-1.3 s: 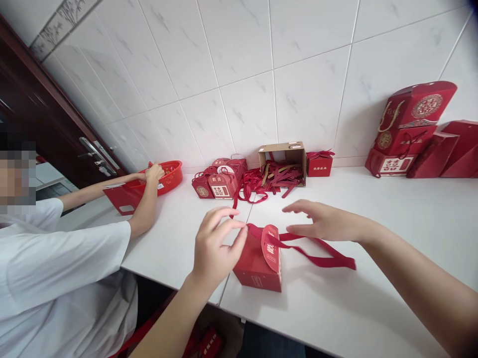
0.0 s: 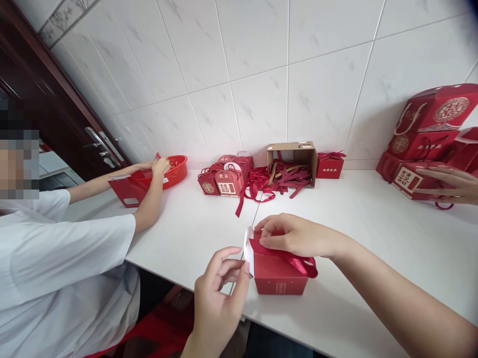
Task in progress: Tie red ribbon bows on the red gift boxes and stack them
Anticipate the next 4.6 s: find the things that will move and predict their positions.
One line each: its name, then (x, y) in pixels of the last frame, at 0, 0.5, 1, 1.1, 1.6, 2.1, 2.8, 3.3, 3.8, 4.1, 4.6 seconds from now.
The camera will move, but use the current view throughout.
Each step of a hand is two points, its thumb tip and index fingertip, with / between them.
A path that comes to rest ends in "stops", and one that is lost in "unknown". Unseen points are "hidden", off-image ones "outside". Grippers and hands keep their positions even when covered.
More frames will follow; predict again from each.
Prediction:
small red gift box with rounded flaps: (278, 266) (286, 276) (291, 279) (291, 279) (287, 271) (292, 270) stops
red satin bow ribbon: (295, 262) (300, 271) (301, 272) (302, 272) (255, 252) (290, 249) (293, 257) stops
left hand: (248, 266)/(241, 256) (255, 287)/(258, 276) (249, 251)/(252, 264) (252, 246)/(254, 260) (221, 250)/(219, 247) (267, 253)/(260, 262) (264, 252)/(242, 268) (259, 256)/(236, 269) (256, 263)/(230, 272) (256, 261)/(232, 271) (258, 256)/(237, 271)
right hand: (262, 246)/(276, 255) (264, 248)/(266, 255) (263, 251)/(265, 260) (261, 249)/(263, 258) (311, 243)/(300, 237) (307, 248)/(325, 267) (323, 259)/(339, 270) (323, 253)/(338, 268) (314, 255)/(324, 267) (312, 255)/(326, 266) (316, 259)/(326, 269)

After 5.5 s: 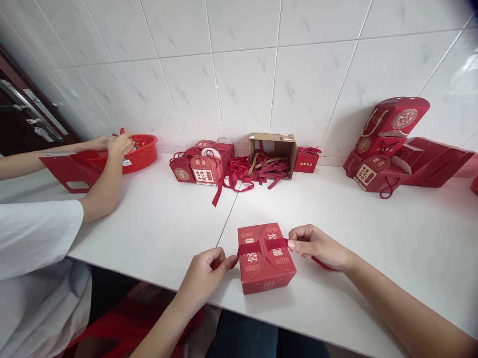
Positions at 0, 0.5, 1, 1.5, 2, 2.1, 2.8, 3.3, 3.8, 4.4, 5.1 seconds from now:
small red gift box with rounded flaps: (265, 258) (276, 252) (274, 253) (273, 252) (274, 253) (274, 253) (275, 259) (284, 276) (287, 280) (286, 282) (285, 275)
red satin bow ribbon: (264, 246) (274, 238) (272, 240) (271, 238) (258, 236) (258, 235) (259, 232) (258, 215) (264, 211) (291, 155) (281, 188)
left hand: (235, 253)/(217, 270) (240, 241)/(222, 258) (247, 243)/(232, 258) (232, 246)/(221, 255) (247, 274)/(250, 270) (243, 263)/(241, 245) (177, 222)/(191, 218) (240, 144)/(245, 142) (268, 119)/(271, 133) (305, 147)/(294, 183) (277, 177)/(279, 164)
right hand: (288, 243)/(298, 252) (288, 230)/(304, 245) (290, 238)/(302, 250) (295, 219)/(312, 236) (305, 246)/(303, 274) (306, 238)/(291, 246) (354, 199)/(356, 205) (354, 147)/(340, 157) (351, 123)/(338, 138) (312, 143)/(304, 154) (304, 186)/(280, 192)

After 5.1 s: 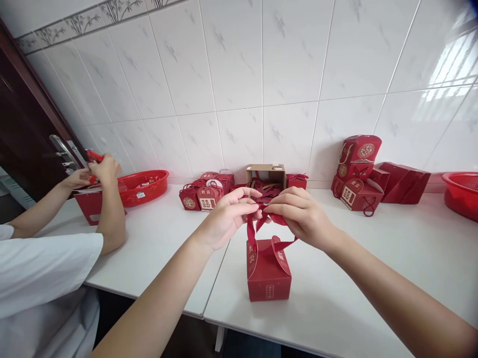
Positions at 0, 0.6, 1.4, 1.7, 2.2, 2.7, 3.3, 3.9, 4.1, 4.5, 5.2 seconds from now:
small red gift box with rounded flaps: (268, 271) (266, 269) (267, 269) (267, 269) (269, 269) (268, 271) (278, 285) (271, 283) (270, 282) (263, 279) (259, 285)
red satin bow ribbon: (264, 212) (265, 249) (266, 252) (265, 252) (267, 255) (267, 257) (273, 258) (272, 260) (270, 258) (264, 262) (263, 268)
left hand: (259, 205)/(261, 196) (198, 249)/(197, 238) (259, 255)/(257, 242) (259, 256)/(257, 244) (261, 261)/(251, 266) (248, 252)/(237, 267) (263, 257)/(272, 259) (261, 265)/(271, 271) (262, 262)/(267, 268) (243, 254)/(247, 258) (244, 252)/(240, 256)
right hand: (277, 210)/(263, 214) (340, 242)/(343, 252) (271, 270)/(260, 241) (272, 267)/(261, 245) (278, 255)/(287, 256) (291, 258)/(306, 263) (283, 253)/(287, 263) (276, 271)/(282, 274) (275, 270)/(282, 274) (286, 268)/(293, 269) (293, 285)/(301, 283)

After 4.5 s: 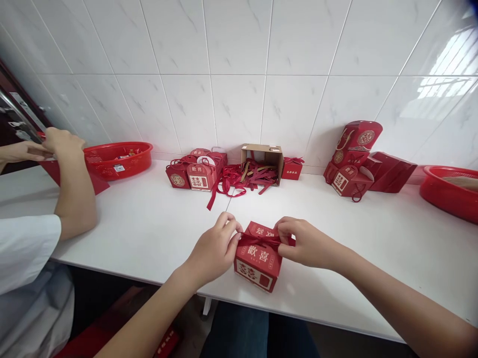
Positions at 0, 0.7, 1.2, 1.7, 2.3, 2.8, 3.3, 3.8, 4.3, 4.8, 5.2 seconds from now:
small red gift box with rounded flaps: (258, 258) (253, 263) (253, 262) (253, 262) (257, 261) (344, 230) (319, 189) (317, 188) (298, 142) (292, 148) (291, 151)
red satin bow ribbon: (261, 241) (259, 247) (259, 247) (260, 248) (258, 240) (349, 217) (322, 179) (320, 179) (304, 134) (294, 138) (292, 139)
left hand: (239, 233)/(242, 237) (239, 231)/(234, 235) (236, 231)/(237, 236) (224, 233)/(229, 233) (224, 247)/(231, 245) (251, 220)/(251, 213) (285, 166)/(271, 155) (257, 199)/(262, 198) (244, 206)/(252, 202) stops
right hand: (282, 247)/(290, 248) (289, 263)/(299, 261) (286, 266)/(293, 271) (282, 261)/(292, 270) (267, 288)/(263, 243) (345, 241)/(360, 219) (316, 194)/(331, 181) (311, 197)/(328, 182) (293, 152)/(312, 136) (284, 154)/(296, 141) (299, 143)/(298, 148)

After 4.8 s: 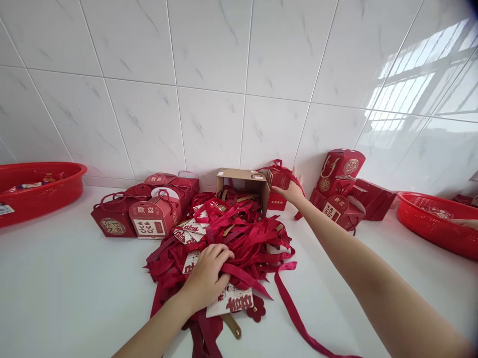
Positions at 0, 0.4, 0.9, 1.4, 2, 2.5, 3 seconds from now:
bunch of red ribbons: (232, 241) (232, 241) (229, 247) (224, 255) (211, 255) (138, 209) (160, 233)
long red satin ribbon: (297, 320) (297, 320) (297, 320) outside hidden hidden hidden
right hand: (272, 185)/(284, 170) (300, 181)/(295, 185) (313, 327)/(288, 279) (283, 305)/(273, 311) (208, 269)/(181, 256) (242, 255)/(236, 219) (183, 207)/(172, 207)

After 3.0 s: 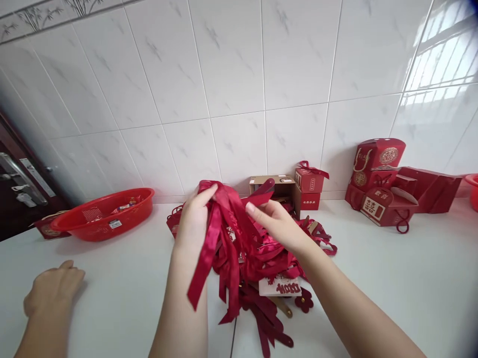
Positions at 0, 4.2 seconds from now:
bunch of red ribbons: (228, 227) (275, 221)
left hand: (220, 187)/(212, 195) (297, 233)/(281, 195)
right hand: (247, 205)/(235, 207) (271, 214)/(268, 212)

